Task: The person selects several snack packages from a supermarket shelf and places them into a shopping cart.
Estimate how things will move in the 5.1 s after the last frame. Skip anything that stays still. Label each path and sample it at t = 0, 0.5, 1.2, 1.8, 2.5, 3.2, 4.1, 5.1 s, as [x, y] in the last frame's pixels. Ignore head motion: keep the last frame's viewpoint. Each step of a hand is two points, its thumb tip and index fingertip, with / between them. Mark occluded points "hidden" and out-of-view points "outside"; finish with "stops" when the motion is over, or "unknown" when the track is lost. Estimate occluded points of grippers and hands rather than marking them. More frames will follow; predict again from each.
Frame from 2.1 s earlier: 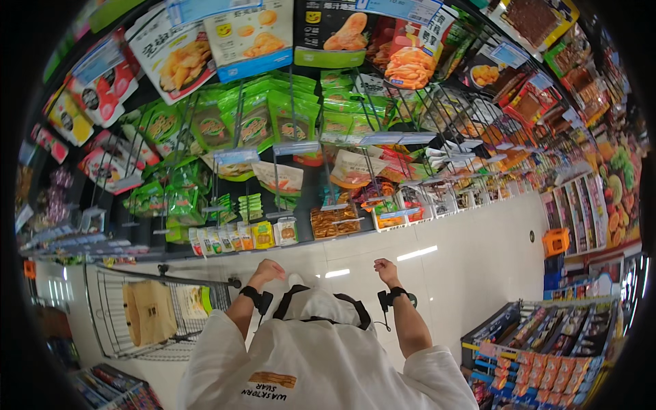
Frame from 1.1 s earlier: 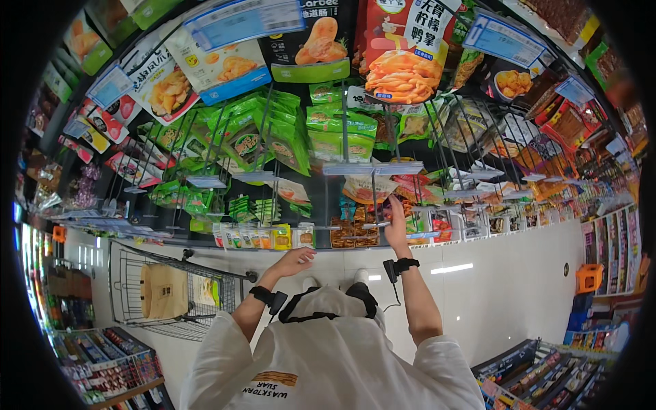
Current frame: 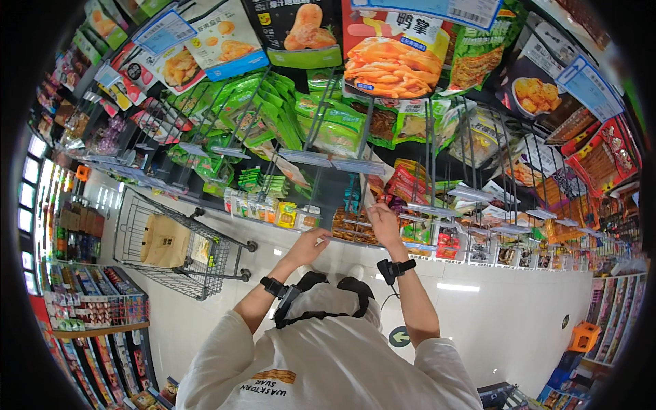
white and orange pork jerky pouch: [373, 190] [357, 229] [309, 281] [244, 297] [224, 279] [206, 273] [209, 269] [209, 269]
white and green snack pouch: [201, 249] [201, 249] [201, 249] [201, 249] [201, 249] [201, 249] [217, 241] [242, 241]
left hand: [328, 242]/[330, 236] [339, 241]/[340, 229] [289, 291]/[292, 278] [216, 333]/[218, 325] [206, 308]/[204, 306] [198, 291]/[197, 293] [211, 282]/[209, 282] [215, 285]/[212, 284]
right hand: [373, 210]/[371, 211] [383, 235]/[378, 243] [311, 291]/[315, 289] [209, 295]/[212, 278] [208, 284]/[211, 274] [202, 261]/[201, 255] [218, 255]/[211, 251] [218, 266]/[209, 260]

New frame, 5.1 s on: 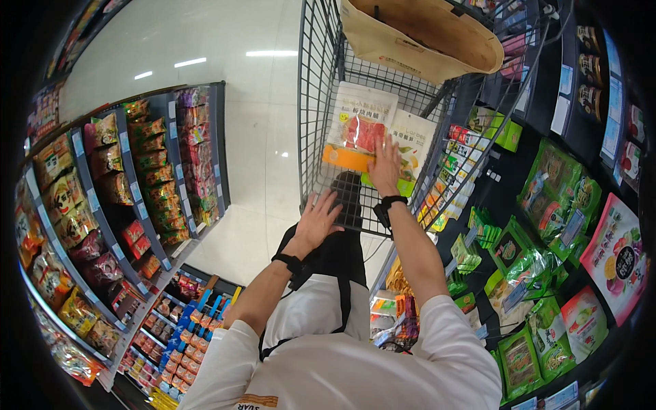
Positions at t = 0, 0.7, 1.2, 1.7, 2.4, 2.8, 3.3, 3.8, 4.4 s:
metal shopping cart: [390, 108] [390, 108] [403, 109] [404, 138] [378, 212] [366, 236] [352, 236] [350, 241] [353, 251]
white and orange pork jerky pouch: [359, 128] [353, 139] [334, 127] stops
white and green snack pouch: [408, 151] [359, 203] stops
left hand: [343, 228]/[341, 205] [345, 227]/[343, 206] [333, 232]/[341, 214] [317, 246]/[324, 228] [294, 263]/[298, 248] [292, 274]/[292, 260] [294, 282]/[295, 268] [294, 278]/[298, 269] [315, 283]/[328, 279]
right hand: [370, 161]/[379, 139] [351, 177]/[355, 154] [370, 222]/[376, 213] [367, 247]/[377, 233] [342, 281]/[350, 268] [336, 293]/[343, 281] [334, 310]/[339, 301] [312, 336]/[312, 333] [306, 342]/[306, 339]

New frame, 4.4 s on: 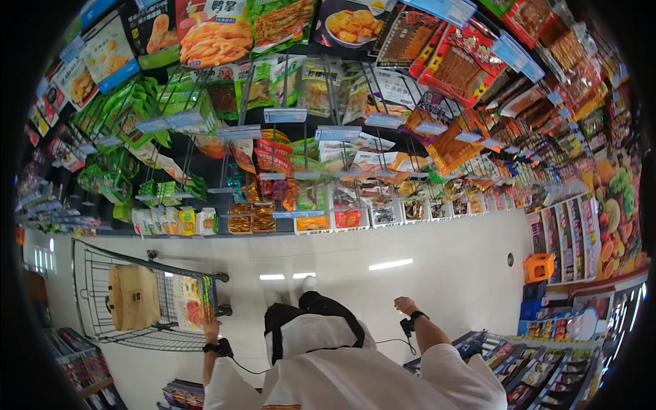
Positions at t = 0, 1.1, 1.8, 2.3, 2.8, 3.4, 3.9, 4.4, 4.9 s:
metal shopping cart: [149, 295] [167, 311] [215, 321] [224, 324] [223, 327] stops
left hand: [214, 320]/[206, 309] [241, 308]/[239, 305] [299, 309]/[297, 316] [312, 315]/[312, 321] [312, 309]/[306, 312] [479, 362]/[511, 331] outside outside outside
right hand: [390, 299]/[388, 300] [403, 308]/[399, 309] [452, 292]/[449, 291] [441, 277]/[438, 276] [426, 275]/[421, 274] [438, 297]/[434, 296] [426, 309]/[423, 309] [424, 304]/[420, 304] [424, 302]/[421, 303]

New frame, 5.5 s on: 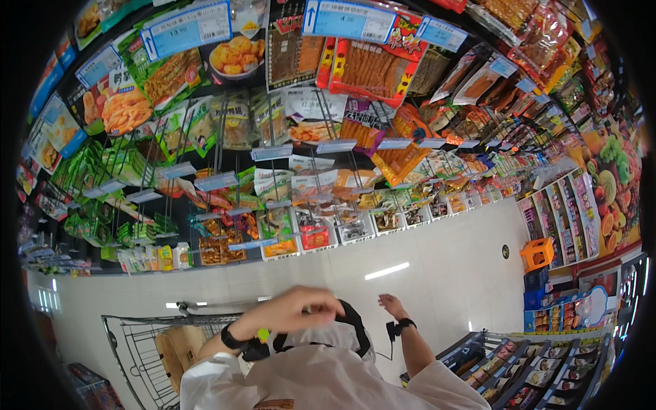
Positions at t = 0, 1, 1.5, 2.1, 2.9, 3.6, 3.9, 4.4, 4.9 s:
metal shopping cart: [174, 354] [174, 354] [174, 354] [174, 354] [174, 354] [174, 354] [189, 384] [204, 396] [215, 376]
white and orange dried seafood pouch: [311, 187] [317, 185] [320, 202] [317, 284] [265, 331] [222, 336] stops
left hand: [332, 323]/[336, 317] [306, 239]/[309, 236] [297, 261]/[299, 260] [306, 311]/[297, 302] [276, 360]/[271, 354] [262, 357]/[263, 355] [295, 357]/[289, 357] [295, 357]/[285, 352] [294, 341]/[278, 337]
right hand: [380, 297]/[378, 296] [332, 190]/[335, 181] [337, 204]/[335, 205] [330, 260]/[330, 264] [279, 344]/[265, 338] [246, 329]/[234, 319] [272, 318]/[265, 314] [307, 297]/[304, 294] [385, 287]/[383, 283]

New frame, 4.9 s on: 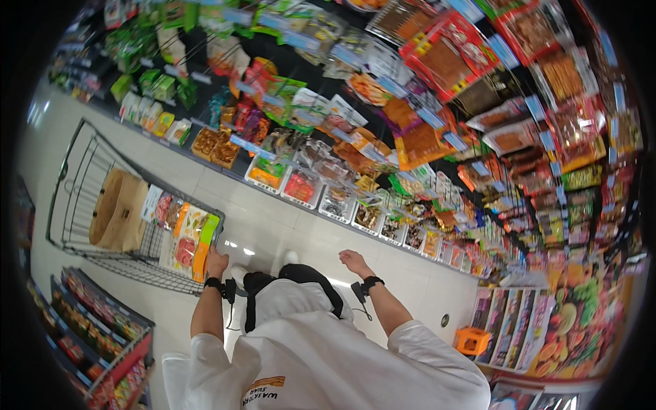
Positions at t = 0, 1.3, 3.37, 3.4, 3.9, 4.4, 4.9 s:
metal shopping cart: [138, 215] [230, 217] stops
gold foil snack pouch: [361, 152] [361, 152] [334, 201] [335, 200] [294, 265] [268, 312] [259, 322]
left hand: [225, 256]/[212, 244] [317, 184]/[313, 177] [323, 194]/[320, 193] [324, 193]/[321, 194] [313, 210]/[320, 207] [259, 270]/[250, 274] [223, 291]/[215, 295]
right hand: [338, 257]/[338, 254] [366, 206]/[369, 199] [368, 207]/[365, 208] [372, 210]/[368, 211] [391, 218]/[384, 218] [361, 255]/[341, 259] [344, 286]/[322, 292]

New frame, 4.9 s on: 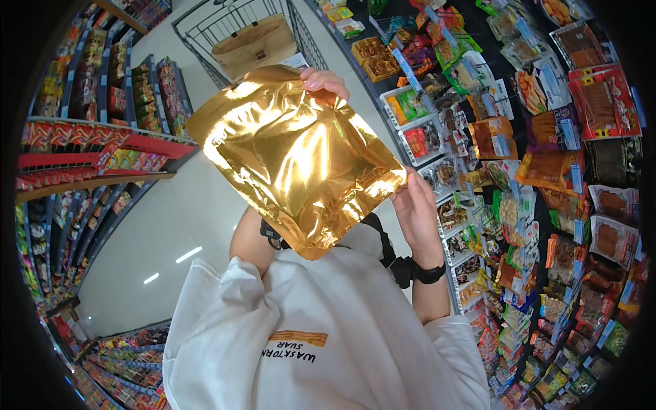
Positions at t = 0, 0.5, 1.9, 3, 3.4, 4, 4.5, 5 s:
metal shopping cart: [246, 46] [246, 46] [246, 46] [278, 76] [296, 89] [350, 121] [366, 144] [375, 147]
gold foil snack pouch: [299, 162] [264, 163] [274, 102] [277, 130] stops
left hand: [306, 79]/[296, 79] [260, 93]/[256, 94] [260, 128]/[254, 131] [306, 186]/[292, 163] [318, 210]/[304, 183] [339, 239]/[325, 213] [356, 255]/[344, 228] [356, 244]/[355, 229]
right hand: [412, 174]/[387, 165] [359, 170]/[340, 162] [298, 101]/[300, 101] [344, 144]/[339, 134] [358, 165]/[352, 154] [386, 194]/[378, 182] [399, 216]/[394, 200] [430, 269]/[430, 265]

